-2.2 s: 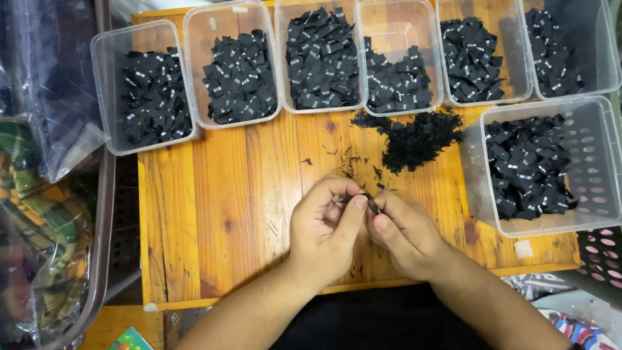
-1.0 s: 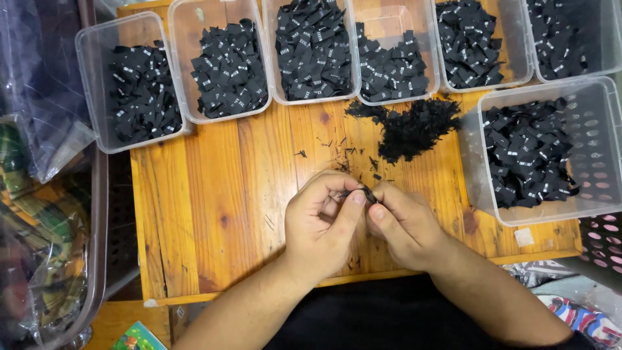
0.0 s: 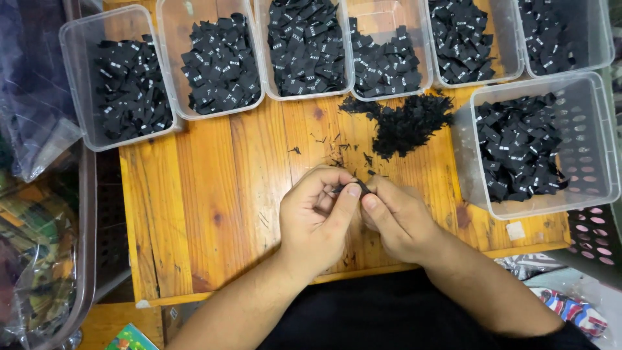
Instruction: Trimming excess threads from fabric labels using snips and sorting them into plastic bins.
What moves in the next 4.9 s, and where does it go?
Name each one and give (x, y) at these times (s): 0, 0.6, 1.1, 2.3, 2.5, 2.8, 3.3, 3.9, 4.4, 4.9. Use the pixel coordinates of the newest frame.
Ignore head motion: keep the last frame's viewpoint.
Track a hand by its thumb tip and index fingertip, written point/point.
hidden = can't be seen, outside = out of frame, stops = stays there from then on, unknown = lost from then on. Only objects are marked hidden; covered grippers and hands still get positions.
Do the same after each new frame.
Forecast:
black metal thread snips: (364, 189) (405, 176) (407, 171) (405, 179) (410, 178) (388, 187) (367, 189) stops
left hand: (350, 187)/(353, 184) (356, 185)/(360, 174) (363, 187)/(362, 166) (356, 190)/(350, 166) (359, 188)/(359, 175) (353, 184)/(357, 177) (349, 183)/(355, 183) (352, 186)/(356, 184) stops
right hand: (369, 193)/(362, 219) (381, 184)/(374, 176) (381, 176)/(376, 173) (373, 186)/(371, 181) (375, 182)/(371, 179) (395, 184)/(365, 184) (374, 188)/(362, 200) (373, 190)/(366, 207) (372, 188)/(366, 207) (378, 185)/(368, 208)

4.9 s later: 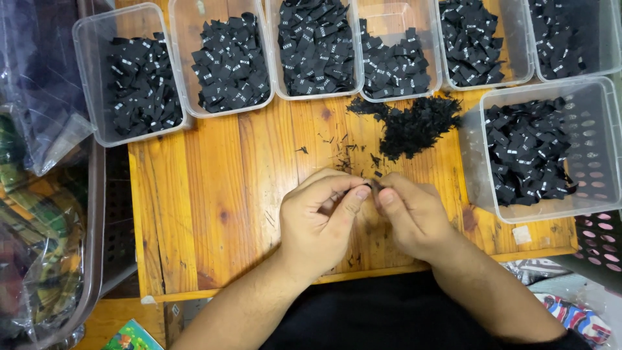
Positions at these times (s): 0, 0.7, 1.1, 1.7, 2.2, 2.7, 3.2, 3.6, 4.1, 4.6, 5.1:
black metal thread snips: (377, 190) (419, 185) (429, 172) (426, 168) (416, 178) (543, 265) (548, 138) (533, 135) (560, 134) (483, 208) (430, 197)
small black fabric label: (367, 186) (376, 184) (382, 178) (319, 141) hidden hidden hidden hidden hidden hidden hidden
small black fabric label: hidden hidden hidden hidden hidden hidden hidden hidden hidden (428, 199) (384, 188)
left hand: (363, 183)/(367, 183) (362, 188)/(374, 175) (362, 189)/(367, 164) (315, 152)/(317, 145) (258, 125)/(233, 87) (366, 190)/(374, 161) (388, 202)/(394, 171) (391, 205)/(400, 177) (391, 204)/(401, 178) (399, 210)/(402, 199) (384, 194)/(383, 188)
right hand: (387, 185)/(375, 208) (387, 183)/(385, 180) (396, 173)/(392, 173) (402, 174)/(390, 168) (390, 180)/(380, 173) (483, 247)/(470, 242) (546, 154)/(543, 132) (534, 151)/(545, 151) (559, 147)/(562, 160) (440, 205)/(436, 203) (392, 200)/(389, 195)

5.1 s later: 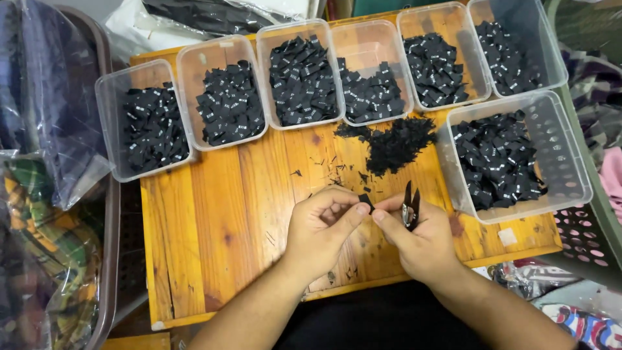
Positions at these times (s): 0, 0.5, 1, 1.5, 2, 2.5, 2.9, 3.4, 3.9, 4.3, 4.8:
left hand: (365, 207)/(364, 202) (364, 206)/(364, 208) (357, 202)/(363, 203) (363, 207)/(365, 202) (356, 200)/(352, 182) (359, 204)/(357, 187) stops
right hand: (377, 214)/(374, 209) (385, 201)/(379, 196) (373, 215)/(374, 209) (370, 211)/(370, 203) (369, 211)/(368, 207) (371, 211)/(370, 208) stops

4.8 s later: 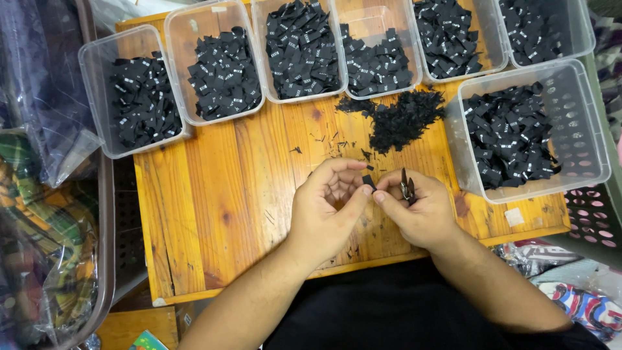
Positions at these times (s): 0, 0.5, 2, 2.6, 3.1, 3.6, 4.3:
left hand: (365, 185)/(364, 163) (372, 193)/(369, 175) (373, 192)/(378, 173) (371, 188)/(371, 169) (368, 187)/(373, 177) stops
right hand: (375, 193)/(377, 190) (376, 192)/(378, 190) (382, 186)/(383, 185) (381, 184)/(383, 184) (381, 181)/(381, 178) (385, 181)/(385, 178) (378, 184)/(380, 176)

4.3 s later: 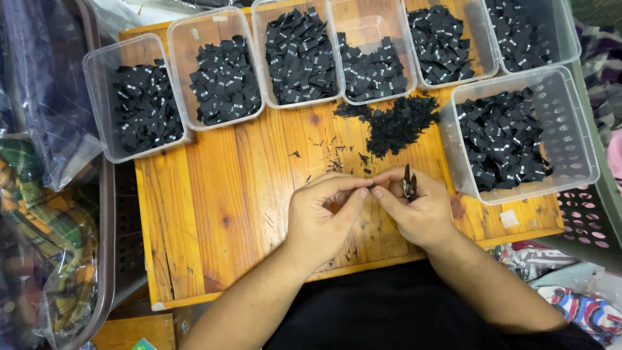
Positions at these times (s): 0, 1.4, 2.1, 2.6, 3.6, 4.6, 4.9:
left hand: (363, 190)/(369, 182) (369, 192)/(371, 181) (370, 194)/(372, 186) (371, 196)/(371, 186) (367, 194)/(371, 191) (370, 201)/(371, 201) (366, 197)/(368, 193)

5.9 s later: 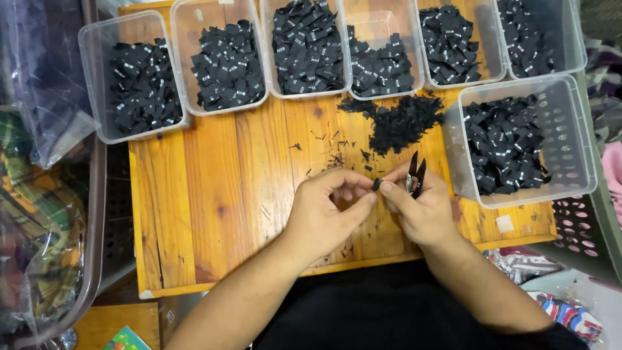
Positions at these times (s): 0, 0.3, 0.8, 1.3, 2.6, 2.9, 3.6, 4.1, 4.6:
black metal thread snips: (415, 177) (414, 180) (413, 183) (413, 188) (413, 180) (415, 185) (407, 214) (421, 195) (415, 185)

